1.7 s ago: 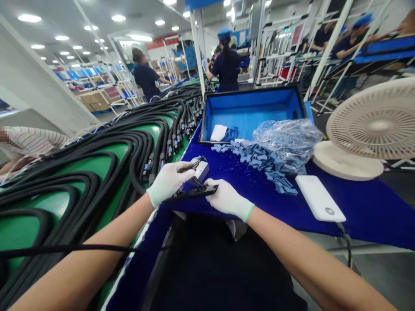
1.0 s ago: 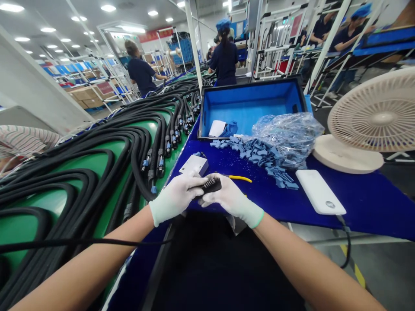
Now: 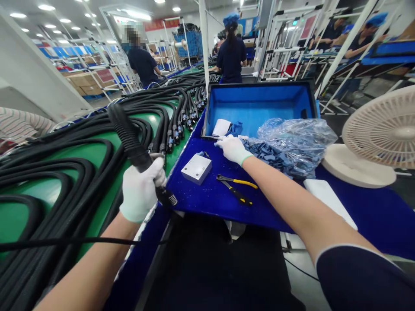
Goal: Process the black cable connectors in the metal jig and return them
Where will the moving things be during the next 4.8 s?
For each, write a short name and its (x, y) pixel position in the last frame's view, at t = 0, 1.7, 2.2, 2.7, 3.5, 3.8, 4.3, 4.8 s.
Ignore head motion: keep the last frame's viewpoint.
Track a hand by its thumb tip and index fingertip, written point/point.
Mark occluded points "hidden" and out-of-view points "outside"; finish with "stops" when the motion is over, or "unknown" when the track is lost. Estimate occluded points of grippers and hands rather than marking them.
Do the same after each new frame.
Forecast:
black corrugated hose with connector: hidden (123, 157) (130, 207) (130, 207) hidden hidden hidden hidden
black corrugated hose with connector: hidden hidden (44, 302) (70, 208) (159, 204) (163, 201) (169, 196) (174, 190)
yellow-handled pliers: (236, 187) (236, 187) (236, 187) (236, 187) (216, 187) (206, 189) (208, 188) (205, 184)
small blue plastic clip: (219, 141) (129, 183) (127, 229) (127, 229) hidden hidden hidden hidden
right hand: (222, 151)/(217, 149) (185, 165)/(189, 166) (188, 169)/(189, 168) (122, 261)/(120, 236) (220, 198)/(215, 198) (203, 206)/(190, 199) (215, 198)/(209, 189) (213, 194)/(212, 191)

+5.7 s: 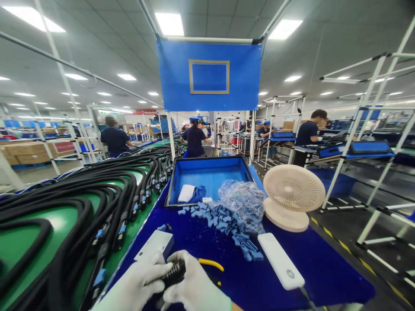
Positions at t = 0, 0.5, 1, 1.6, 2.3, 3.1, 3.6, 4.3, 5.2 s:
black corrugated hose with connector: (136, 289) (122, 302) (130, 252) (136, 216) (111, 227) outside hidden hidden hidden
yellow-handled pliers: (210, 270) (210, 270) (210, 270) (210, 270) (210, 270) (210, 270) (210, 270) (193, 269) (157, 287)
small blue plastic clip: hidden hidden (159, 228) (167, 225) (124, 249) outside hidden hidden hidden
left hand: (168, 284)/(175, 281) (156, 298)/(161, 271) unknown
right hand: (161, 306)/(169, 266) (166, 306)/(169, 276) (164, 230)/(160, 229) (164, 233)/(167, 233) (139, 250)/(148, 253) outside outside (195, 282)/(192, 282) (160, 307)/outside

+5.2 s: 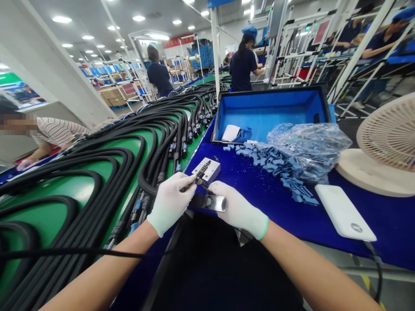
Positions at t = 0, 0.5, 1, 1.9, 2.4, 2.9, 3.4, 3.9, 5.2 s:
black corrugated hose with connector: (178, 197) (179, 194) (185, 193) (189, 194) (173, 191) (181, 134) (194, 140) (186, 139) (138, 188)
yellow-handled pliers: (209, 190) (213, 187) (212, 188) (245, 196) stops
small blue plastic clip: hidden hidden hidden hidden hidden hidden (214, 150) (191, 156) (126, 207)
left hand: (195, 183)/(198, 178) (208, 169)/(212, 163) (212, 171)/(212, 161) (214, 200)/(223, 182) (185, 186)/(191, 188) (195, 137)/(194, 132) (200, 142)/(199, 142) (197, 144)/(198, 141) (47, 237)/(42, 238)
right hand: (214, 201)/(209, 202) (219, 200)/(212, 193) (222, 197)/(219, 198) (218, 209)/(215, 185) (213, 203)/(208, 189) (224, 152)/(224, 149) (218, 158)/(214, 154) (193, 162)/(202, 164) (183, 181)/(182, 177)

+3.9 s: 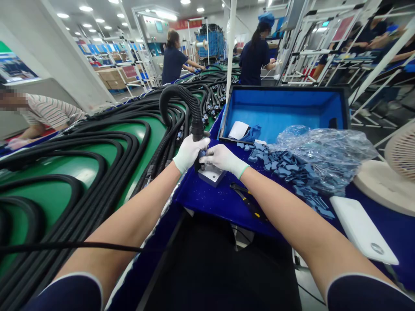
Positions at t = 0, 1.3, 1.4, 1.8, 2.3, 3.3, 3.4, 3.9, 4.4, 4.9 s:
black corrugated hose with connector: (197, 134) (141, 185) (141, 185) hidden hidden hidden hidden hidden hidden hidden
black corrugated hose with connector: hidden outside (8, 234) (145, 228) (173, 212) (182, 207) (185, 204) (188, 203) (187, 208) (199, 197)
yellow-handled pliers: (249, 204) (249, 204) (249, 204) (249, 204) (240, 194) (222, 193) (224, 190) (224, 194) (226, 196) (266, 193)
small blue plastic clip: (203, 154) (128, 210) (128, 210) hidden hidden hidden hidden hidden hidden hidden
left hand: (209, 141)/(209, 136) (34, 236)/(28, 236) (22, 206)/(26, 202) (160, 231)/(170, 222) (201, 193)/(203, 183) (217, 182)/(214, 167) (221, 178)/(218, 164) (224, 177)/(223, 162) (223, 175)/(224, 166) (229, 198)/(234, 189)
right hand: (202, 159)/(211, 162) (191, 180)/(189, 175) (146, 242)/(138, 206) (191, 268)/(186, 250) (250, 207)/(247, 206) (229, 206)/(219, 196) (228, 204)/(218, 191) (230, 207)/(225, 205) (239, 205)/(232, 205) (233, 210)/(234, 184)

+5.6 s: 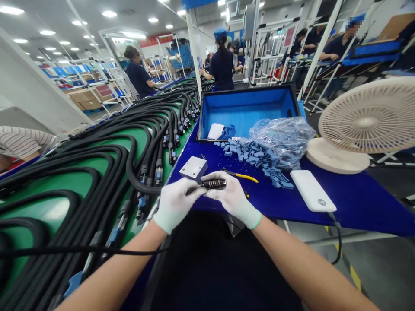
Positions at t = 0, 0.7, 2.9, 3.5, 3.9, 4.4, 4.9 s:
black corrugated hose with connector: (176, 189) (169, 136) hidden hidden hidden hidden hidden
black corrugated hose with connector: hidden hidden (5, 265) (141, 230) (154, 211) (159, 203) (159, 203)
yellow-handled pliers: (241, 181) (241, 181) hidden hidden (215, 186) (188, 183) (192, 184)
left hand: (202, 193)/(199, 186) (184, 140)/(181, 136) (2, 237)/(17, 229) (164, 209)/(169, 203) (172, 190)/(176, 184) (177, 181)/(182, 175) unknown
right hand: (209, 195)/(207, 179) (224, 156)/(226, 157) unknown

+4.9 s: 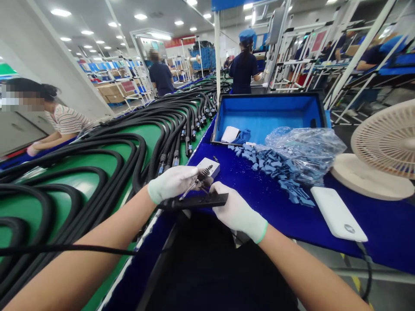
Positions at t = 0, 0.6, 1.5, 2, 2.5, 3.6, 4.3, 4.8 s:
black corrugated hose with connector: (172, 201) (171, 201) (187, 198) (193, 187) (169, 158) (191, 141) (128, 194) (128, 213)
yellow-handled pliers: (209, 187) (209, 187) (241, 196) (241, 196) (241, 196) (241, 196) (241, 196) hidden
small blue plastic clip: hidden hidden hidden hidden (291, 194) (199, 156) (120, 215) (125, 237)
right hand: (217, 200)/(212, 197) (216, 197)/(218, 200) (219, 207)/(217, 181) (223, 198)/(225, 183) (291, 195)/(297, 197) (197, 161)/(200, 162) (201, 189)/(197, 172) (190, 198)/(187, 190)

